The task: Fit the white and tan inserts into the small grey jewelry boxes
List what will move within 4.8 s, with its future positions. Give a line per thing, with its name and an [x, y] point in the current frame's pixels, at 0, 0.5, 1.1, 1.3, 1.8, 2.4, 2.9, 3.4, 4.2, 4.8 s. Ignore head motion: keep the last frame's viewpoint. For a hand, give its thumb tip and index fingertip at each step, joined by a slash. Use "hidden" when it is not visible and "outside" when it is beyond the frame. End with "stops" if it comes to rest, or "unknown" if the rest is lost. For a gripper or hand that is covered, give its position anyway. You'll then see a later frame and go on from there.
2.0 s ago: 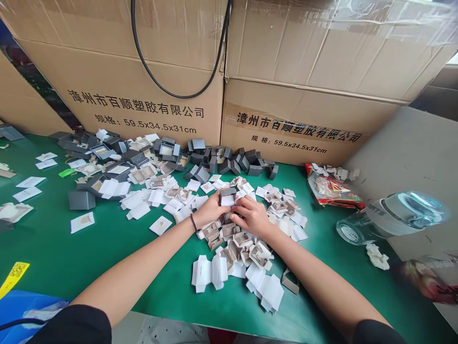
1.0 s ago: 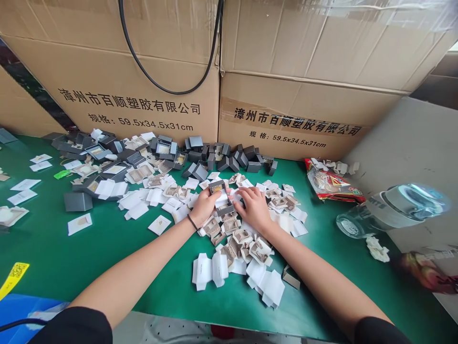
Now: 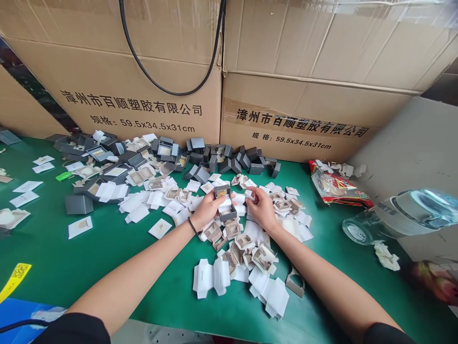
small grey jewelry box: [223, 194] [224, 195] [228, 194] [229, 195] [233, 197] [234, 198] [234, 199] [232, 203] [215, 197] [212, 198]
small white card insert: [249, 194] [253, 194] [243, 200] [239, 200] [238, 201] hidden hidden hidden hidden hidden
left hand: [229, 196]/[230, 189] [232, 197]/[234, 192] [233, 206]/[233, 192] [234, 203]/[233, 191] [235, 206]/[237, 197] [231, 197]/[238, 198] [231, 197]/[238, 196] [231, 196]/[238, 192] [219, 187]/[230, 190] [215, 185]/[226, 189]
right hand: [249, 199]/[246, 190] [254, 194]/[254, 192] [248, 200]/[243, 198] [246, 203]/[242, 201] [244, 202]/[241, 201] [244, 203]/[239, 204] [243, 204]/[238, 204] [243, 205]/[233, 195] [244, 210]/[236, 210] [230, 225]/[230, 226]

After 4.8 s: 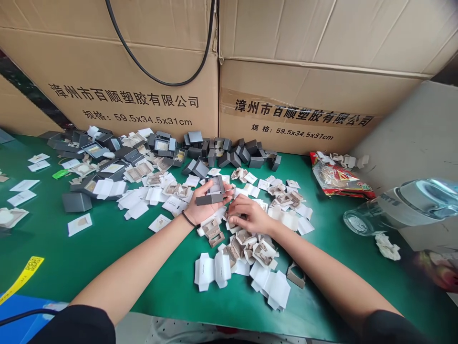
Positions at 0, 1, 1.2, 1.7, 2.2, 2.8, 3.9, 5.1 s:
small grey jewelry box: [211, 193] [218, 198] [218, 200] [217, 203] [217, 203] [216, 203] [219, 198] [221, 189]
white and tan folded insert: hidden [242, 185] [232, 191] [233, 195] [233, 196] [234, 195] [242, 190] [236, 191]
left hand: [213, 180]/[225, 183] [219, 184]/[226, 185] [221, 186]/[228, 188] [224, 188]/[229, 191] [223, 187]/[228, 191] [223, 187]/[228, 191] [223, 183]/[230, 186] [230, 192]/[227, 185]
right hand: [230, 220]/[230, 220] [251, 189]/[250, 176] [239, 197]/[238, 182] [236, 201]/[234, 187] [233, 205]/[234, 187] [234, 205]/[233, 188] [242, 197]/[243, 186] [235, 201]/[235, 186]

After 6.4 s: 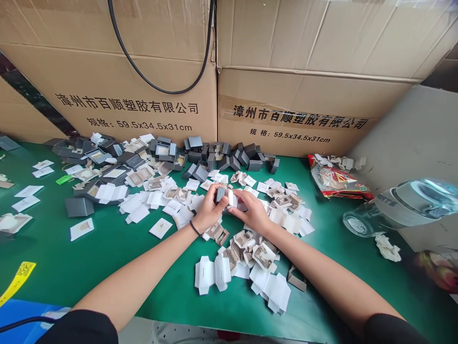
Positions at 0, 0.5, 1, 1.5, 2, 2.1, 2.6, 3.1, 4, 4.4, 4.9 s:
white and tan folded insert: [232, 198] [231, 201] [229, 199] [227, 200] [225, 197] [225, 197] [233, 202] [236, 205] [233, 207] stops
left hand: [228, 198]/[225, 192] [227, 194]/[226, 193] [226, 192]/[224, 192] [225, 191]/[224, 193] [217, 186]/[220, 190] [219, 186]/[221, 190] [231, 197]/[228, 193] [233, 199]/[231, 193] [231, 196]/[230, 193] stops
right hand: [230, 210]/[231, 193] [229, 213]/[230, 196] [229, 211]/[231, 203] [230, 211]/[229, 207] [230, 212]/[228, 209] [230, 212]/[229, 210] [229, 213]/[231, 201] [229, 210]/[231, 200] [229, 211]/[227, 203] stops

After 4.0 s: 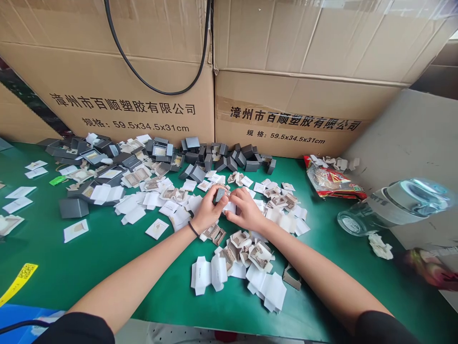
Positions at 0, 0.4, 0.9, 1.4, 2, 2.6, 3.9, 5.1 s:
small grey jewelry box: [220, 195] [218, 193] [218, 194] [223, 195] [222, 195] [222, 192] [220, 194] [231, 195]
right hand: [226, 211]/[223, 204] [224, 212]/[223, 201] [225, 211]/[222, 202] [228, 211]/[222, 206] [225, 212]/[224, 206] [224, 210]/[222, 205] [224, 216]/[221, 213] [236, 197]/[232, 199]

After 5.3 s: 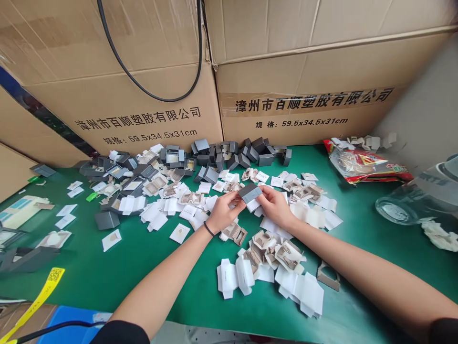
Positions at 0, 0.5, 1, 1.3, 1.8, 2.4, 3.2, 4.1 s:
small grey jewelry box: [250, 192] [244, 196] [246, 196] [247, 192] [241, 197] [248, 190] [242, 197] [247, 195]
left hand: [247, 202]/[249, 194] [244, 202]/[248, 194] [245, 201]/[247, 189] [246, 198]/[246, 189] [248, 199]/[247, 194] [250, 201]/[248, 190] [244, 199]/[241, 184] [243, 197]/[239, 189]
right hand: [255, 192]/[251, 196] [253, 197]/[252, 197] [255, 196]/[254, 196] [255, 195]/[255, 196] [251, 201]/[256, 200] [255, 192]/[256, 196] [252, 208]/[247, 198] [259, 190]/[255, 186]

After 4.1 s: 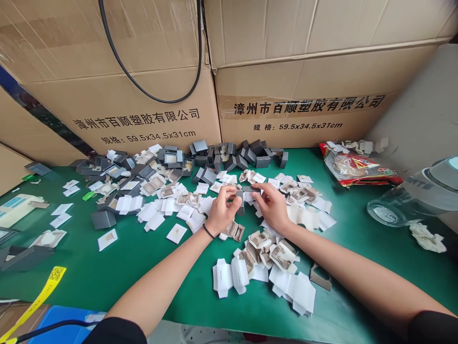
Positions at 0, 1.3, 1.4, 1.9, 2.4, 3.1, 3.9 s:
small grey jewelry box: [243, 197] [254, 195] [249, 192] [257, 187] [241, 162] hidden hidden
small grey jewelry box: hidden hidden hidden hidden hidden [209, 154] [236, 188]
left hand: [240, 198]/[236, 191] [242, 205]/[252, 190] [241, 203]/[249, 187] [245, 198]/[257, 183] [243, 171]/[244, 154] [219, 162]/[217, 154] [244, 191]/[236, 175]
right hand: [255, 192]/[252, 187] [248, 204]/[248, 190] [247, 206]/[245, 185] [255, 196]/[252, 186] [248, 202]/[246, 188] [252, 193]/[247, 192] [242, 209]/[240, 198]

